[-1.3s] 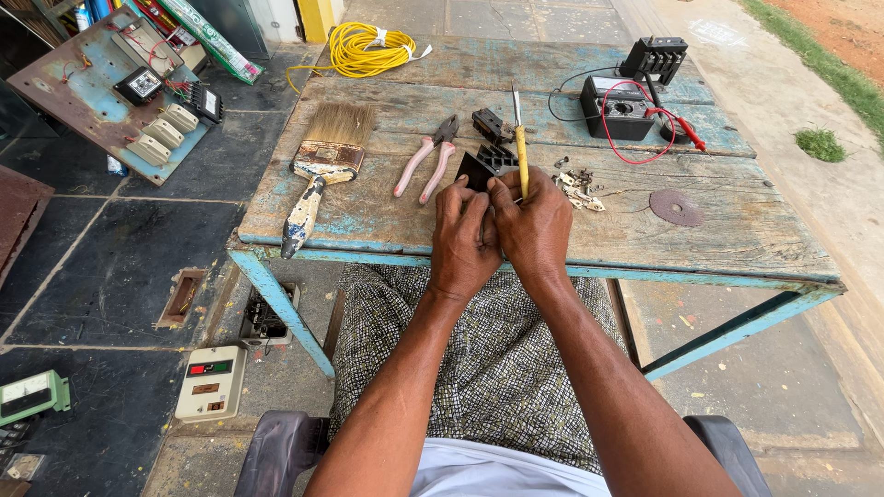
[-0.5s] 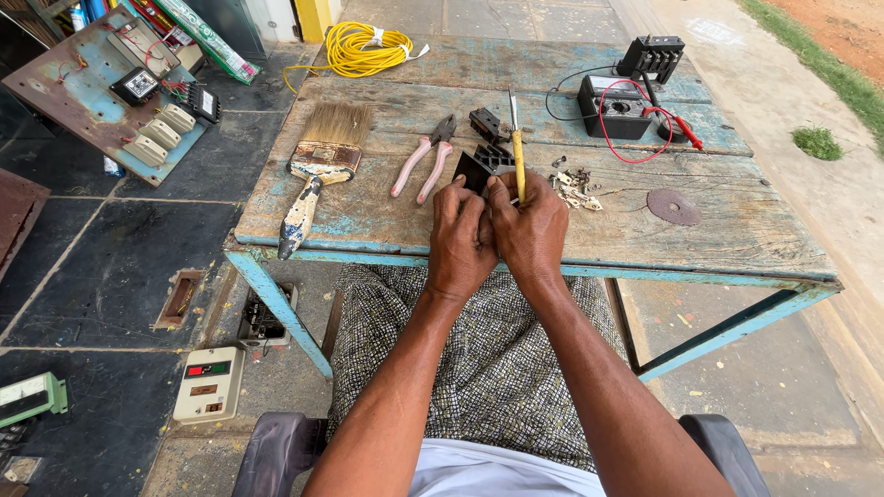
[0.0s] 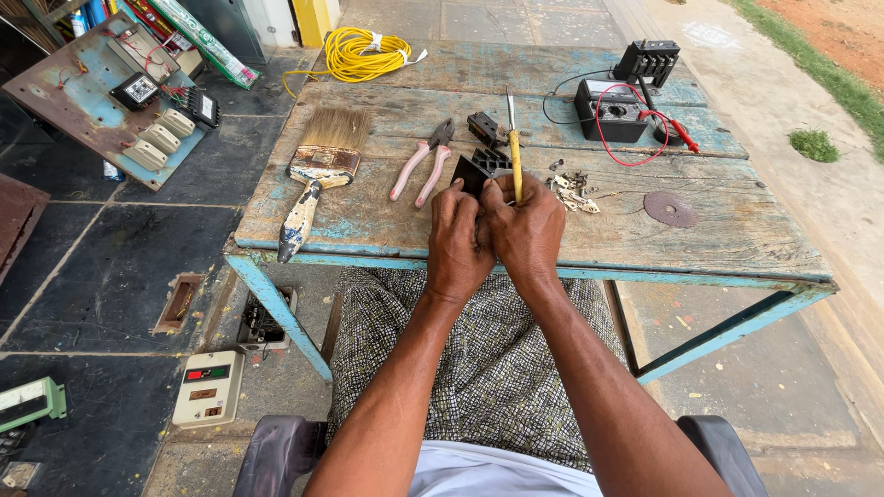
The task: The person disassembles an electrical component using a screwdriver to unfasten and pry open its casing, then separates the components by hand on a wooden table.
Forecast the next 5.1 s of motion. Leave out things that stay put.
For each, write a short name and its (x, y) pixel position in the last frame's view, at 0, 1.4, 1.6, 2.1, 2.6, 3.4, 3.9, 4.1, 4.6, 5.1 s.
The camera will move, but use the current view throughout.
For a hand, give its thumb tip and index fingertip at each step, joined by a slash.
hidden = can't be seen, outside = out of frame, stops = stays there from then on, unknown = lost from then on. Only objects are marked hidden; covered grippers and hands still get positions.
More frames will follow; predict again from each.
screwdriver with yellow shaft and green handle: (518, 188) (519, 211) (516, 210) (513, 207) (536, 206) (612, 211) (615, 203) (626, 198) (676, 181) (620, 211)
black contactor block with grey metal base: (485, 182) (488, 184) (487, 182) (488, 182) (492, 182) (503, 172) (502, 177) (505, 175) (514, 170) (502, 182)
left hand: (487, 214)/(481, 208) (488, 216)/(483, 205) (487, 213)/(483, 204) (490, 216)/(485, 208) (484, 222)/(484, 203) (520, 188)/(495, 146) (505, 192)/(501, 136) (506, 199)/(505, 147) (522, 192)/(500, 126) (500, 207)/(475, 145)
right hand: (492, 185)/(497, 194) (500, 212)/(500, 213) (497, 212)/(493, 214) (496, 206)/(485, 227) (506, 214)/(504, 219) (586, 221)/(605, 223) (605, 215)/(610, 212) (615, 209)/(622, 208) (676, 179)/(651, 205) (615, 212)/(601, 224)

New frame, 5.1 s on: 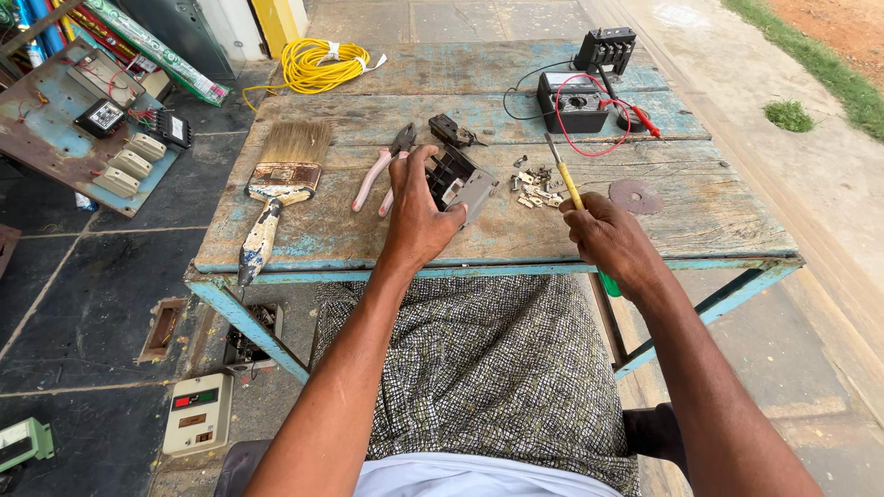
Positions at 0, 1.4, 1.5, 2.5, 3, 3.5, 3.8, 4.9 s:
screwdriver with yellow shaft and green handle: (577, 204) (501, 254) (502, 257) (500, 252) (501, 251) (501, 240) (504, 240) (511, 241)
left hand: (460, 209)/(429, 149) (473, 194)/(430, 144) (473, 195)/(430, 145) (474, 191)/(431, 147) (470, 195)/(422, 146) (471, 195)/(421, 145) stops
right hand: (572, 206)/(562, 218) (508, 279)/(508, 263) (509, 283)/(510, 265) (520, 271)/(507, 260) (521, 261)/(495, 267) (511, 262)/(509, 253) (515, 269)/(522, 251) (514, 261)/(508, 244)

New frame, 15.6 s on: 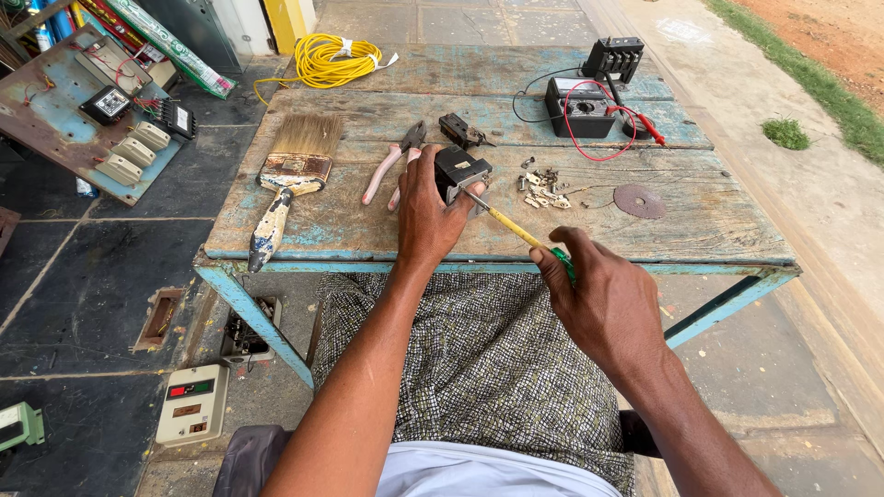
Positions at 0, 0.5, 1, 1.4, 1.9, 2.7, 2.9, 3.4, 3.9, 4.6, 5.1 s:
right hand: (538, 258)/(560, 235) (547, 256)/(557, 251) (542, 261)/(557, 238) (533, 266)/(552, 249) (543, 264)/(555, 254) (543, 262)/(556, 247) (535, 264)/(556, 242) (545, 262)/(554, 252) (538, 263)/(556, 241) stops

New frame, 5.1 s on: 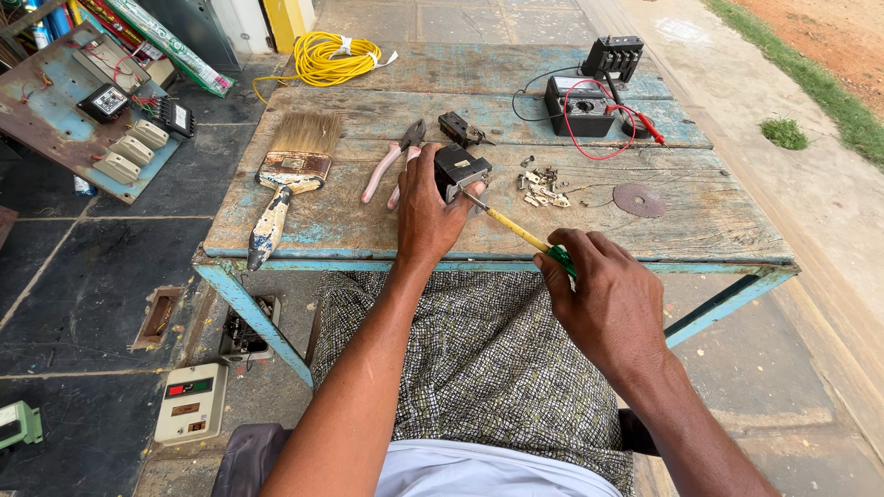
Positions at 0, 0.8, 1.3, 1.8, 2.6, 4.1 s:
screwdriver with yellow shaft and green handle: (525, 233) (526, 234) (528, 232) (530, 232) (533, 232) (574, 215)
left hand: (484, 188)/(440, 143) (483, 191)/(441, 143) (474, 194)/(438, 145) (466, 197)/(437, 143) (479, 187)/(440, 143) (481, 189)/(443, 145)
right hand: (541, 260)/(557, 240) (543, 257)/(559, 240) (546, 258)/(564, 240) (548, 254)/(564, 240) (553, 251)/(570, 238) (593, 234)/(609, 226)

